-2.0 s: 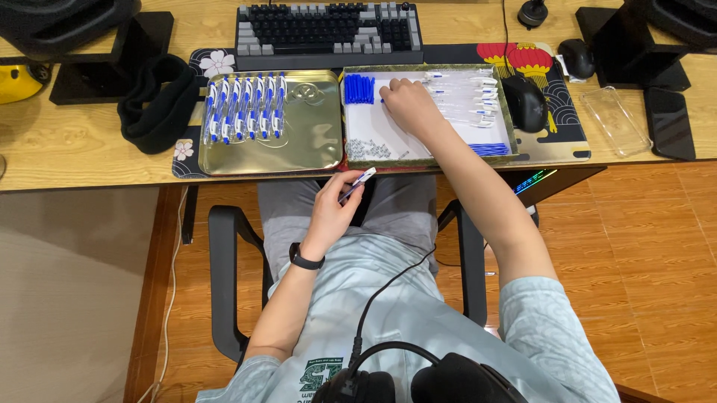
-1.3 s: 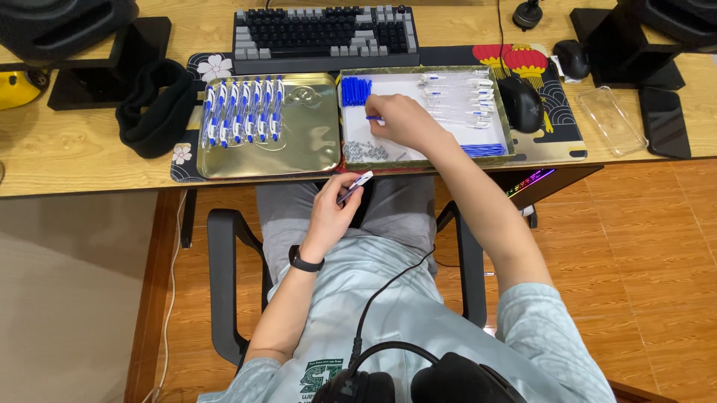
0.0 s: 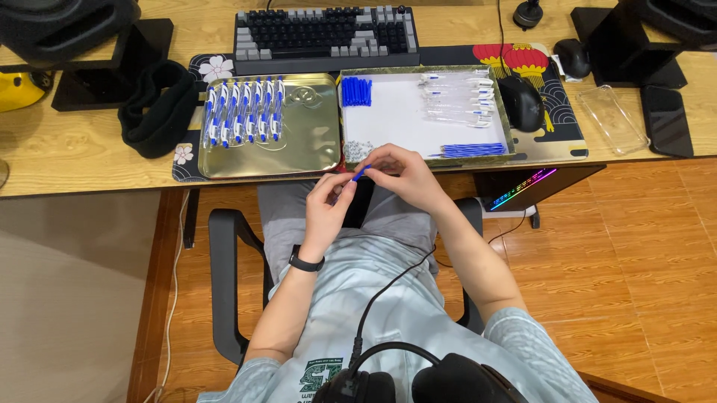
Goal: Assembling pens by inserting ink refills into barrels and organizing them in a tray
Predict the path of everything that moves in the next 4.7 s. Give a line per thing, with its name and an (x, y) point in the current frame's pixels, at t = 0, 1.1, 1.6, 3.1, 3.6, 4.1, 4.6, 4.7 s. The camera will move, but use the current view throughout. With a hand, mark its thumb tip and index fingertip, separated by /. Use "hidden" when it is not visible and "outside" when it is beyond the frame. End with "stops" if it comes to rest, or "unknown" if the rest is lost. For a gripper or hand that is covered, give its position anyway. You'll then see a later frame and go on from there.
clear pen with white clip and blue refill: (345, 186) (357, 182) (359, 185) (363, 190) (359, 182) stops
blue pen plunger: (360, 174) (383, 174) (384, 179) (389, 183) (378, 171) (374, 169) stops
large black wired mouse: (521, 104) (521, 104) (521, 104) (521, 104) (521, 98) (528, 104) (535, 114) (535, 114)
left hand: (353, 183)/(355, 175) (353, 187)/(355, 177) (354, 188)/(359, 180) (361, 193)/(366, 184) (354, 188)/(359, 178) stops
right hand: (362, 173)/(361, 160) (390, 172)/(388, 168) (389, 179)/(385, 175) (399, 181)/(386, 168) (514, 88)/(532, 71) (521, 115)/(536, 91) (525, 123)/(539, 102) (525, 123)/(539, 102)

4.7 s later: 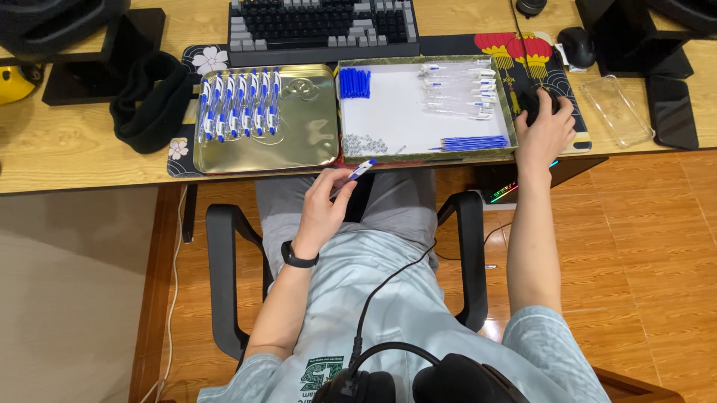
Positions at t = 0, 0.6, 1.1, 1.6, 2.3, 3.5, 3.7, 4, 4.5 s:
clear pen with white clip and blue refill: (353, 176) (347, 176) (347, 178) (352, 181) (341, 174) (298, 131) (305, 128) (309, 122) (291, 107)
blue pen plunger: (372, 162) (351, 159) (350, 162) (357, 164) (349, 158) (280, 140) hidden hidden hidden
large black wired mouse: (537, 106) (536, 103) (531, 97) (519, 88) (516, 85) stops
left hand: (353, 182)/(353, 171) (351, 187)/(347, 150) (351, 186)/(351, 158) (356, 188)/(357, 160) (347, 180)/(347, 167) (295, 136)/(287, 133) (295, 137)/(298, 127) (289, 136)/(297, 131) (281, 127)/(289, 125)
right hand: (526, 116)/(541, 94) (526, 113)/(545, 89) (524, 104)/(541, 78) (512, 93)/(519, 71) stops

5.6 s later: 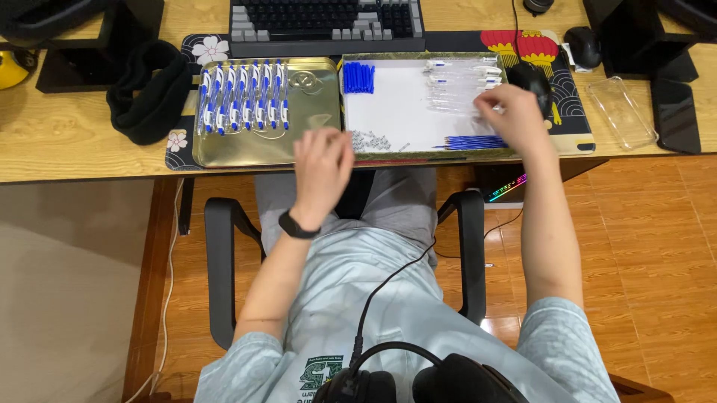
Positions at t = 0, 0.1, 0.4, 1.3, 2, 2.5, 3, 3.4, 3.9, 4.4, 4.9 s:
clear pen barrel with white clip: (463, 111) (463, 111) (460, 112) (439, 121) (340, 181) (356, 188) (357, 188) (359, 187) (362, 184) (363, 182) (359, 178)
small metal spring: hidden hidden hidden hidden hidden hidden hidden (398, 132) (395, 130) (392, 128) (378, 158)
left hand: (349, 142)/(349, 142) (361, 160)/(364, 154) (389, 204)/(392, 200) (388, 198)/(396, 189) (326, 169)/(345, 170) (356, 179)/(366, 178) (359, 179)/(370, 178) (361, 180)/(373, 178) (364, 180)/(379, 174) (368, 183)/(372, 170) (365, 181)/(364, 169)
right hand: (477, 107)/(476, 103) (472, 113)/(470, 106) (462, 117)/(463, 111) (426, 130)/(424, 117) (386, 140)/(381, 137) (381, 147)/(380, 140) (389, 138)/(388, 134) (400, 133)/(398, 129) (407, 134)/(402, 130) (403, 131)/(393, 124) (387, 164)/(377, 155)

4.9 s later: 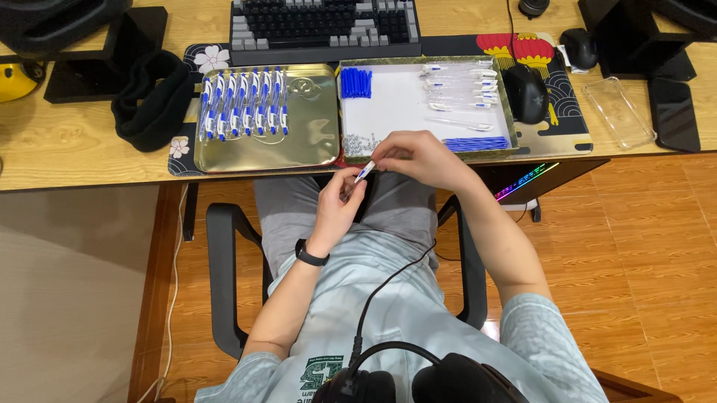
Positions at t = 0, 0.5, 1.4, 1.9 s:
right hand: (382, 166)/(372, 157) (381, 166)/(370, 160) (376, 158)/(366, 149) (457, 142)/(456, 134)

